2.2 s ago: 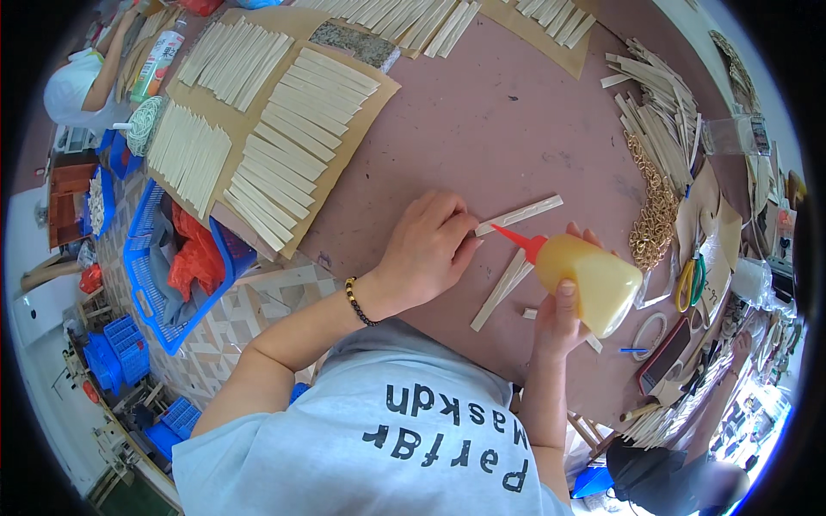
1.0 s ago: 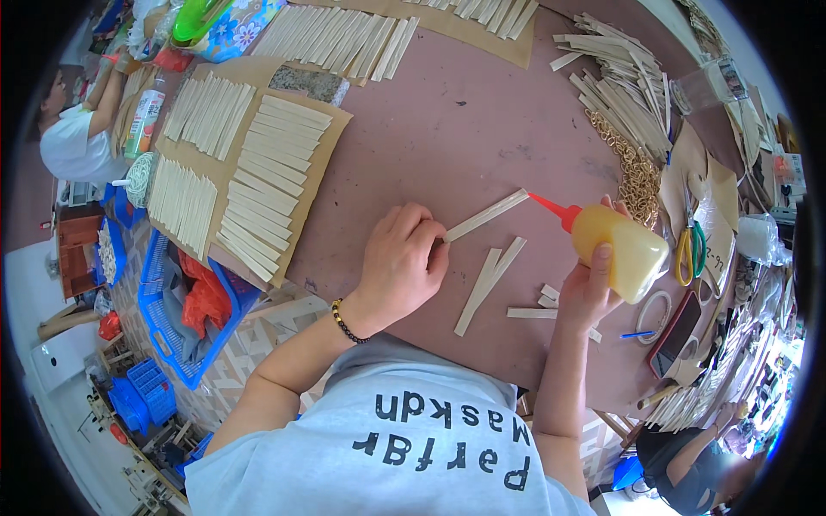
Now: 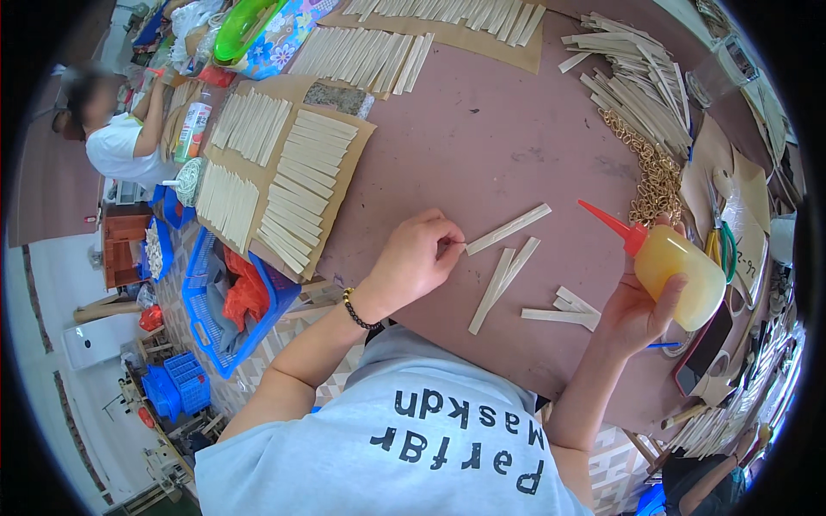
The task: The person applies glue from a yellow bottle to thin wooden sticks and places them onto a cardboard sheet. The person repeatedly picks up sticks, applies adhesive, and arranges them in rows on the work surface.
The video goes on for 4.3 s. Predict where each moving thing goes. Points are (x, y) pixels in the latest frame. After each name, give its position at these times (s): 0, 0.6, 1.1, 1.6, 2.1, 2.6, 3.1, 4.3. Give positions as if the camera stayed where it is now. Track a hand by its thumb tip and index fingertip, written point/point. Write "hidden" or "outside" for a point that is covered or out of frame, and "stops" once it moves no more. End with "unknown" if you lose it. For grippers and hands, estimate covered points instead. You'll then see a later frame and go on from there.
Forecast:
yellow glue bottle with red nozzle: (674, 273) (681, 277) (678, 277) (681, 278) (685, 281) (685, 276) (683, 270) (640, 206)
thin pale wooden stick: (508, 228) (509, 232) (450, 68) (436, 62) stops
thin pale wooden stick: (516, 267) (516, 267) (516, 267) (516, 267) (516, 267) (514, 270) (535, 191) (524, 191)
left hand: (456, 243)/(456, 239) (457, 244)/(457, 242) (428, 98)/(424, 95) (414, 91)/(414, 93) (409, 89)/(402, 85) (496, 274)/(488, 265) (533, 195)/(535, 179) (484, 228)/(485, 215)
right hand: (686, 277)/(685, 238) (695, 286)/(688, 241) (691, 286)/(685, 241) (693, 287)/(686, 243) (698, 293)/(694, 249) (704, 290)/(695, 248) (702, 281)/(693, 241) (636, 194)/(656, 177)

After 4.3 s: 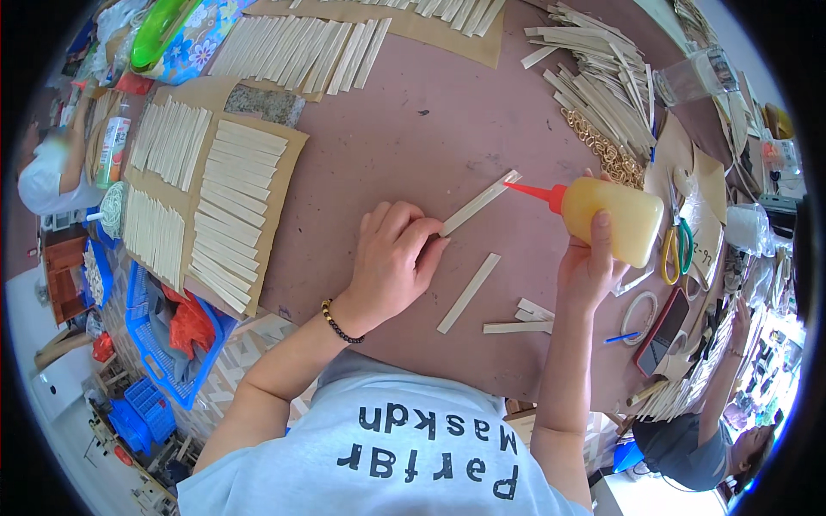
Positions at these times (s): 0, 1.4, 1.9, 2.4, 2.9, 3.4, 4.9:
yellow glue bottle with red nozzle: (607, 218) (569, 247) (594, 229) (596, 228) (605, 217) (635, 245) (644, 247)
thin pale wooden stick: (480, 203) (479, 202) (494, 190) (496, 189) (495, 189) (502, 191) (386, 53)
left hand: (436, 242)/(437, 231) (437, 244)/(435, 232) (440, 239)/(439, 229) (447, 215)/(448, 213) (446, 215)/(449, 216) (441, 214)/(450, 210) (376, 136)/(366, 132)
right hand: (605, 209)/(623, 186) (559, 250)/(585, 206) (585, 226)/(609, 194) (587, 223)/(610, 191) (590, 208)/(620, 181) (645, 246)/(638, 217) (660, 254)/(650, 220)

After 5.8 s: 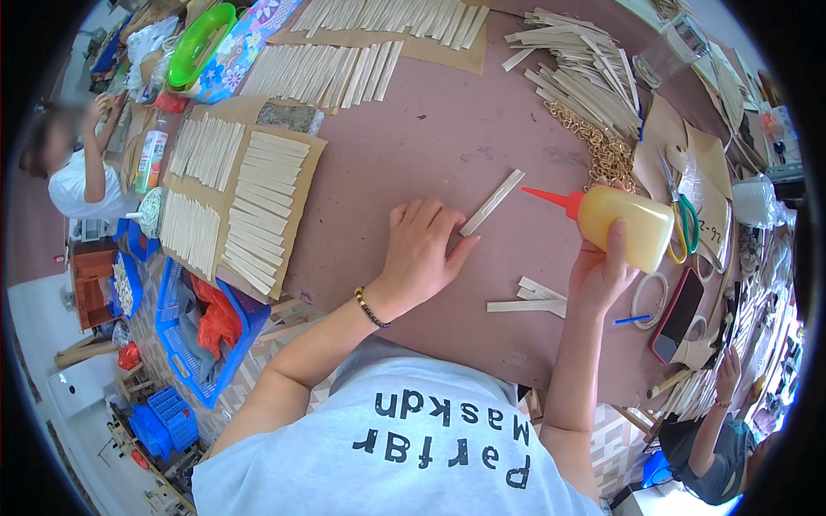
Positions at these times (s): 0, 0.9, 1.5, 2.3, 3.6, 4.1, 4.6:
yellow glue bottle with red nozzle: (621, 224) (602, 204) (561, 236) hidden (623, 228) (626, 228) hidden
thin pale wooden stick: (493, 203) (491, 203) (491, 203) (491, 204) (406, 69) stops
left hand: (465, 238)/(460, 227) (454, 238)/(454, 235) (451, 235)/(455, 232) (454, 234)/(454, 236) (383, 98)/(385, 99) (383, 99)/(381, 100) (378, 99)/(370, 96)
right hand: (620, 219)/(633, 196) (595, 196)/(611, 176) (553, 237)/(570, 201) unknown

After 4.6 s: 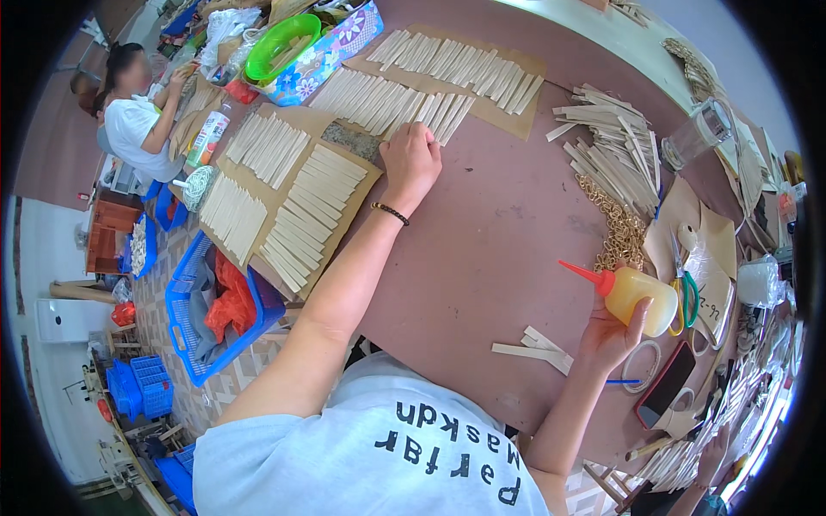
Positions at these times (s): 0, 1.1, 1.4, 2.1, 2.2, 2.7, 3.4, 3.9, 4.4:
yellow glue bottle with red nozzle: hidden (652, 304) (651, 305) (613, 289) (614, 287) (606, 288) (566, 309) (574, 311) (602, 299)
thin pale wooden stick: hidden (548, 345) (534, 281) (511, 269) stops
left hand: (434, 144)/(427, 140) (514, 331)/(520, 332) (483, 292)/(487, 289) (469, 292)/(471, 288) stops

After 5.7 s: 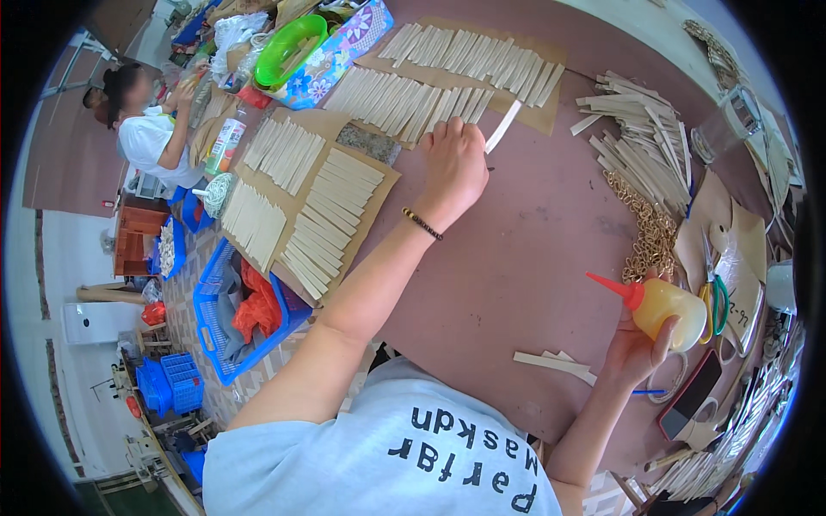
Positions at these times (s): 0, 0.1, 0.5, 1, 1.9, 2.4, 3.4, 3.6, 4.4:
yellow glue bottle with red nozzle: (665, 312) (666, 312) (665, 313) (665, 315) (676, 317) (680, 320) (642, 285) (636, 290) (589, 315)
thin pale wooden stick: (502, 126) (500, 122) (487, 122) stops
thin pale wooden stick: hidden hidden hidden hidden (559, 363) (554, 348) (532, 271) stops
left hand: (476, 148)/(476, 147) (471, 143)/(471, 142) (462, 147)/(460, 147) (461, 149)/(458, 147) (538, 341)/(542, 333) (508, 347)/(507, 343) (489, 292)/(489, 290) stops

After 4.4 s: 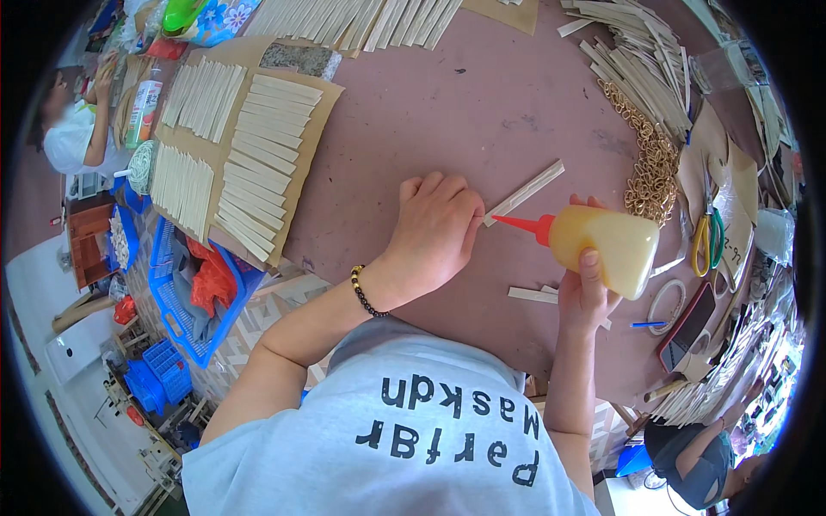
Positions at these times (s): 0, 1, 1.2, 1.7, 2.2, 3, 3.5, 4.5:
yellow glue bottle with red nozzle: (599, 246) (642, 228) (637, 236) (655, 234) (656, 235) (661, 236) (672, 239) (662, 234)
thin pale wooden stick: (524, 193) (522, 193) (524, 193) (502, 112) (468, 21) (456, 22) stops
thin pale wooden stick: (539, 295) (539, 295) (539, 295) (539, 295) (539, 295) (539, 295) (547, 295) (525, 189)
left hand: (470, 218)/(474, 217) (470, 219)/(475, 219) (469, 220)/(476, 218) (452, 141)/(457, 140) (435, 47)/(433, 47) (425, 57)/(421, 53) (506, 287)/(506, 283) (478, 219)/(474, 214)
right hand: (589, 250)/(616, 208) (633, 223)/(661, 193) (629, 231)/(655, 198) (668, 240)/(659, 203) (669, 238)/(663, 204) (677, 242)/(666, 206) (691, 248)/(679, 212) (668, 231)/(673, 205)

